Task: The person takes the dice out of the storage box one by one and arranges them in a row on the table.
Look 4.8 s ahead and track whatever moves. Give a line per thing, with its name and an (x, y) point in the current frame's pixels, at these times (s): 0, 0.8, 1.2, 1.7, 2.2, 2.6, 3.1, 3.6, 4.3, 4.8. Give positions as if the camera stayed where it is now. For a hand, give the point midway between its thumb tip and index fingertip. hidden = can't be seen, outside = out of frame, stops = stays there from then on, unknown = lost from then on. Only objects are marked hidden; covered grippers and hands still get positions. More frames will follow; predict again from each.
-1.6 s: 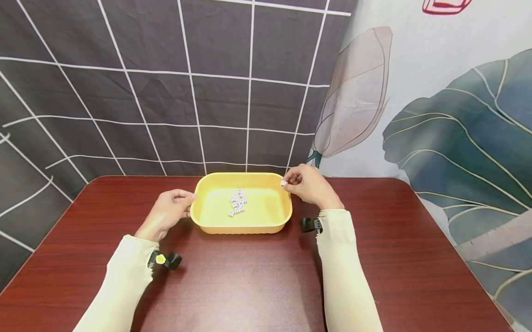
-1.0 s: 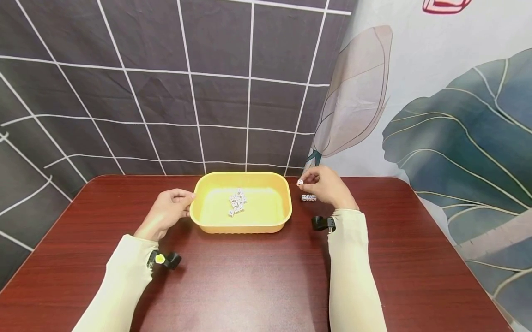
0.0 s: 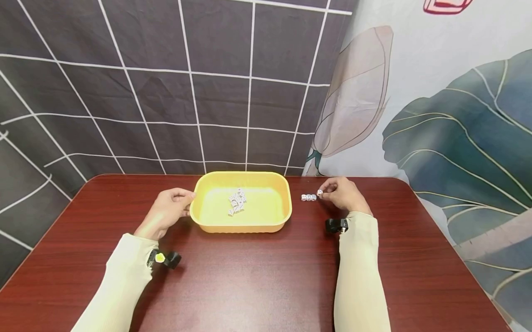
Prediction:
right hand: (325, 196) (324, 199) (324, 197) (316, 189) (305, 185) (297, 183) (284, 185) (271, 188) (254, 198) (251, 202)

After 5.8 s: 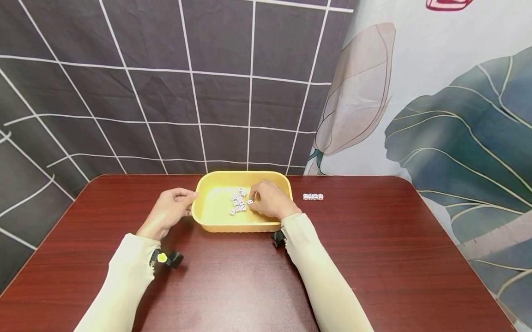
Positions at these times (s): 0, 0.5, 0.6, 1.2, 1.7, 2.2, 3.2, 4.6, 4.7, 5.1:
small white die: (250, 202) (251, 204) (251, 203) (257, 195) (263, 190) (271, 188) (299, 182) (326, 192) (326, 193) (327, 196)
right hand: (254, 205) (256, 206) (256, 206) (260, 198) (267, 194) (276, 191) (303, 186) (332, 194) (333, 196) (333, 199)

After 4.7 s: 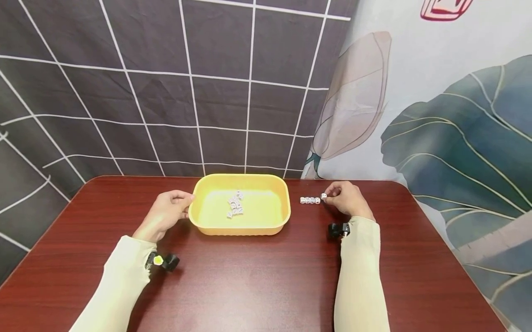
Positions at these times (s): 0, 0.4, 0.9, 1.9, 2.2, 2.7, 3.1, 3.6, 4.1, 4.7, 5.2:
right hand: (330, 199) (330, 202) (328, 201) (311, 188) (301, 186) (286, 187) (274, 191) (261, 197) (254, 204) (245, 211) (246, 212)

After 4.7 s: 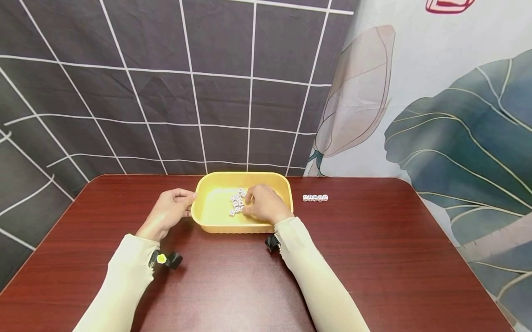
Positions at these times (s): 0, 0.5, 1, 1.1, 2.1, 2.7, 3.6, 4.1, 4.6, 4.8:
small white die: (243, 207) (245, 206) (249, 201) (249, 199) (261, 190) (271, 187) (294, 182) (309, 181) (318, 181) (323, 183)
right hand: (248, 210) (248, 210) (253, 205) (254, 203) (264, 194) (275, 190) (298, 186) (313, 184) (323, 185) (328, 186)

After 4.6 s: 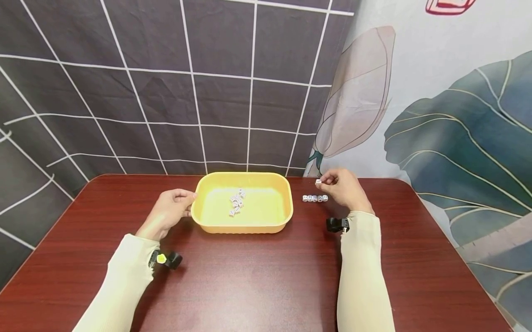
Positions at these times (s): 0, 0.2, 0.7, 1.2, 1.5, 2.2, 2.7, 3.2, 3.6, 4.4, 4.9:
small white die: (318, 182) (323, 183) (331, 188) (331, 193) (331, 196) stops
right hand: (323, 186) (328, 186) (336, 191) (337, 197) (336, 199) (336, 200) (334, 192) (322, 186) (312, 184) (293, 182) (282, 184)

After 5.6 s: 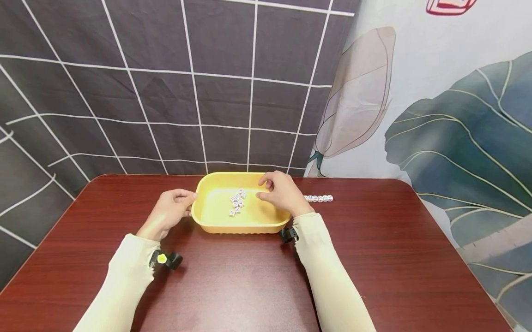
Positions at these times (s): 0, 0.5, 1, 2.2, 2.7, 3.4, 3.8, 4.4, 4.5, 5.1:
small white die: hidden (244, 195) (244, 195) (248, 203) (249, 204) (253, 198) (260, 192) (274, 185) (275, 184) (288, 181)
right hand: (262, 192) (254, 197) (249, 198) (249, 206) (252, 208) (257, 202) (264, 196) (277, 188) (279, 188) (292, 185)

